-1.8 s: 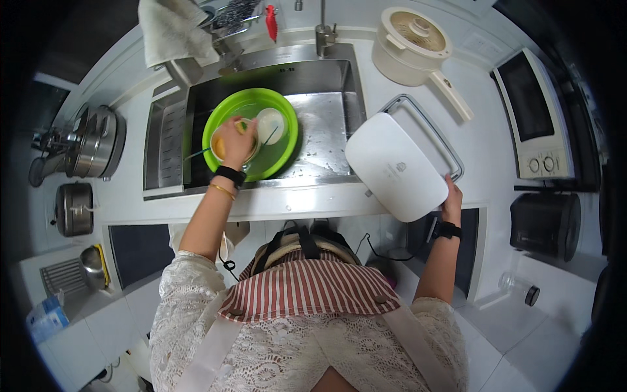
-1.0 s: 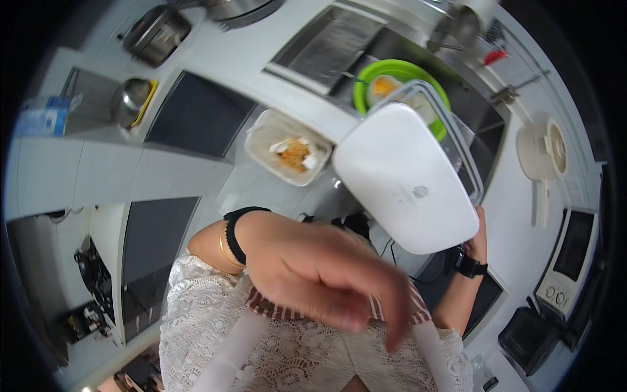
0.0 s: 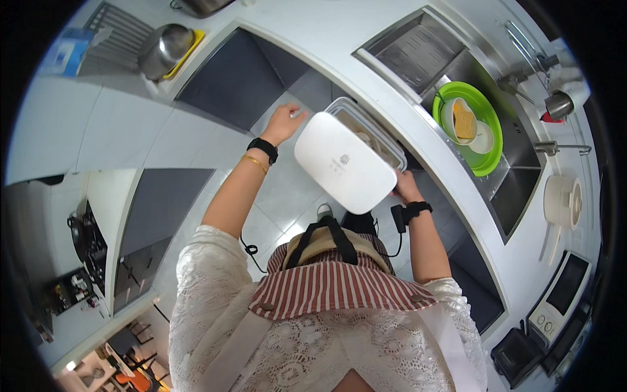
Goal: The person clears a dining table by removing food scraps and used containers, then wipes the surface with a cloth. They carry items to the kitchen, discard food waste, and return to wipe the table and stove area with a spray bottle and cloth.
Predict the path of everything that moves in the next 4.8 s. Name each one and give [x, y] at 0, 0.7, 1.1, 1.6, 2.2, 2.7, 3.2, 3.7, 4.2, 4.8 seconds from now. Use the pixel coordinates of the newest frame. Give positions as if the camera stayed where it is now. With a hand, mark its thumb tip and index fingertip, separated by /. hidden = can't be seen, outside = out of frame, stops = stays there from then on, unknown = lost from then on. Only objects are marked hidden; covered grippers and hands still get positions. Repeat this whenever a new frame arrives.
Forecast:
white trash bin lid with gray frame: [347, 161] [345, 163] [346, 159] [342, 159] [340, 160] [339, 164] [338, 165] [345, 163] [333, 159] [356, 140]
left hand: [309, 113]/[303, 110] [323, 123]/[312, 119] [324, 115]/[319, 112] [321, 115]/[317, 109] [330, 108]/[312, 117] [335, 104]/[322, 110] [332, 103]/[317, 111] [313, 127]/[319, 144] [311, 140]/[308, 147] [364, 146]/[354, 132]
right hand: [392, 166]/[387, 177] [389, 167]/[396, 171] [389, 167]/[394, 178] [386, 164]/[387, 179] [391, 159]/[388, 176] [397, 159]/[389, 171] [396, 155]/[391, 168] [435, 214]/[428, 215] [426, 192]/[429, 184] [421, 205]/[418, 204]

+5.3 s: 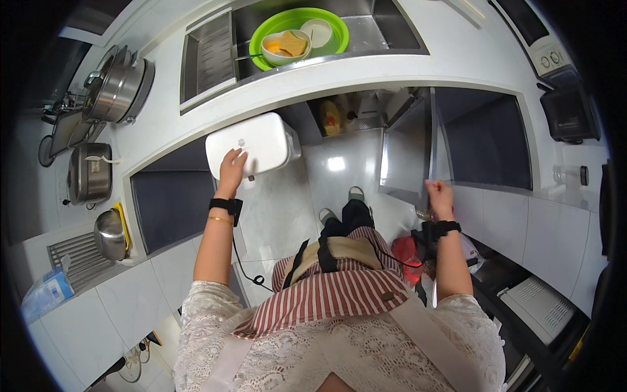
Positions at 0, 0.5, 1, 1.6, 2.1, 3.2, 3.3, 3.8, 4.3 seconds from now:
glossy gray cabinet door: [409, 147] [423, 143] [436, 140] [436, 140] [436, 140] hidden hidden hidden hidden
spray bottle with yellow trigger head: hidden hidden hidden hidden hidden [307, 226] [290, 229] [269, 330] [277, 366]
left hand: [245, 154]/[242, 150] [241, 179]/[240, 175] [247, 213]/[247, 209] [263, 284]/[261, 288] [263, 269]/[262, 272] [327, 223]/[309, 209] [312, 226]/[290, 216] [273, 324]/[255, 327] [273, 362]/[265, 364]
right hand: [426, 182]/[432, 191] [452, 187]/[462, 180] [377, 146]/[381, 133] [340, 105]/[341, 98] [344, 113]/[346, 107] [309, 225]/[302, 209] [299, 232]/[290, 214] [302, 212]/[298, 201] [285, 238]/[276, 232]

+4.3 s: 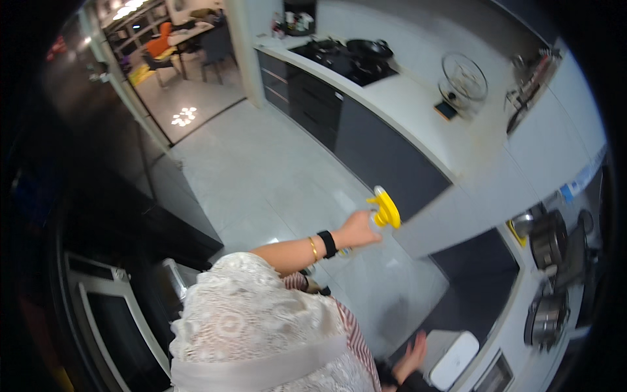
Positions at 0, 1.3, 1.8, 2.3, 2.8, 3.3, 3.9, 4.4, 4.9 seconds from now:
spray bottle with yellow trigger head: [367, 225] [237, 62] [205, 65] [191, 54] [178, 46] [166, 45] [172, 46] [192, 49] [184, 55]
left hand: [380, 235]/[379, 219] [228, 63]/[228, 60] [197, 64]/[197, 68] [184, 54]/[184, 57] [173, 46]/[172, 48] [161, 46]/[161, 47] [156, 48]/[157, 50] [161, 42]/[160, 45] [178, 35]/[174, 35]
right hand: [420, 342]/[423, 335] [236, 69]/[229, 63] [206, 69]/[200, 68] [191, 56]/[186, 56] [177, 49]/[174, 48] [166, 47]/[163, 46] [173, 45]/[172, 43] [195, 45]/[198, 43] [187, 48]/[189, 47]

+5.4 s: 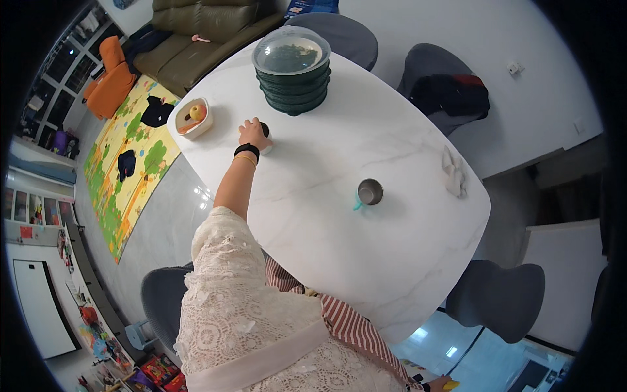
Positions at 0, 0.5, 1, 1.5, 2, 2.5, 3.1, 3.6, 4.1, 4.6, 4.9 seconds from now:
spray bottle with yellow trigger head: [427, 377] [410, 383] outside [405, 388] [407, 384] [415, 388] [412, 354] [411, 333] [389, 318] [407, 319] [405, 342]
white cup with steel interior: [262, 136] [329, 104] [336, 100] [331, 99] stops
teal cup with handle: [369, 194] [369, 194] [369, 194] [372, 193] [338, 138] [312, 112] [308, 115] stops
cream fruit basket: [194, 119] [194, 119] [194, 119] [194, 119] [194, 119] [194, 119] [194, 119] [194, 119] [196, 122] [284, 152] [390, 131]
left hand: [271, 146]/[257, 123] [335, 118]/[326, 95] [338, 113]/[334, 92] [370, 206]/[385, 173] [337, 154]/[337, 129] [321, 126]/[308, 99] [175, 179]/[169, 184] [188, 139]/[185, 148] [187, 141]/[185, 143] [266, 167]/[270, 171] [379, 143]/[375, 143]
right hand: [453, 375]/[455, 376] [436, 391]/outside outside outside outside [442, 391]/[444, 391] [440, 335]/[445, 324] [441, 316]/[456, 305] [428, 314]/[435, 311] [439, 315]/[447, 307] [432, 343]/[437, 341]

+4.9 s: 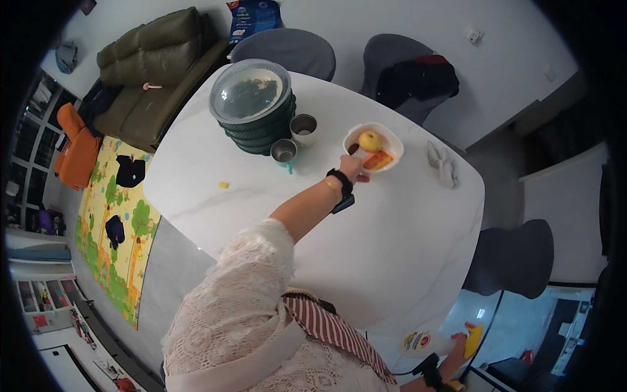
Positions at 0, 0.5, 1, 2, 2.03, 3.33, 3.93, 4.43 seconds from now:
spray bottle with yellow trigger head: [435, 341] [442, 344] [434, 351] [211, 182] [211, 180] [339, 317] [422, 276] [359, 323]
cream fruit basket: [373, 148] [345, 116] [317, 104] stops
small yellow piece: [223, 184] [223, 184] [223, 184] [208, 215] [200, 219] [205, 225] [244, 245] [250, 247]
left hand: [363, 158]/[358, 157] [344, 127]/[334, 133] [351, 125]/[337, 130] [228, 216]/[227, 213] [221, 220]/[219, 218] [214, 229]/[210, 228] [243, 245]/[237, 243] [246, 246]/[239, 244]
right hand: [460, 335]/[464, 332] [470, 335]/[475, 330] [451, 338]/[457, 332] [192, 156]/[193, 153] [191, 153]/[192, 151] [345, 286]/[346, 281] [425, 260]/[424, 261] [356, 313]/[358, 307]

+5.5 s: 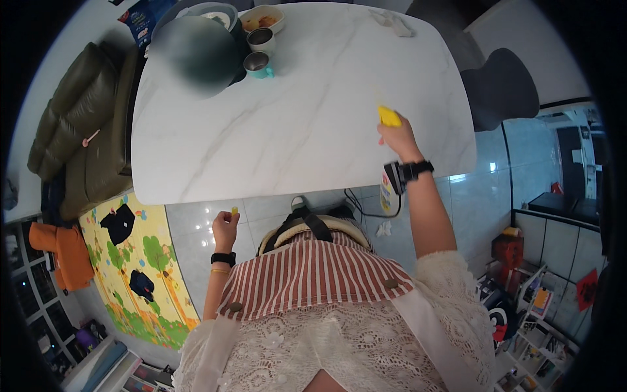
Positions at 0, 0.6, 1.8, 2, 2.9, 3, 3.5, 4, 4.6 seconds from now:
spray bottle with yellow trigger head: [389, 163] [458, 255] [459, 307] [455, 317] [514, 238] [522, 231] [558, 193] [569, 184] [575, 175]
small yellow piece: [234, 211] [398, 154] [508, 243] [510, 264] [507, 279] hidden hidden hidden hidden
left hand: [238, 214]/[232, 217] [395, 159]/[392, 161] [507, 242]/[504, 240] [510, 263]/[508, 263] [506, 279]/[507, 278] [506, 283]/[506, 282] [522, 242]/[522, 240] [571, 172]/[567, 178] [576, 170]/[575, 169]
right hand: [381, 125]/[382, 123] [468, 239]/[470, 232] [463, 306]/[464, 307] [458, 315]/[459, 317] [513, 249]/[509, 250] [523, 236]/[520, 235] [558, 190]/[559, 184] [567, 182]/[568, 179] [573, 174]/[574, 173]

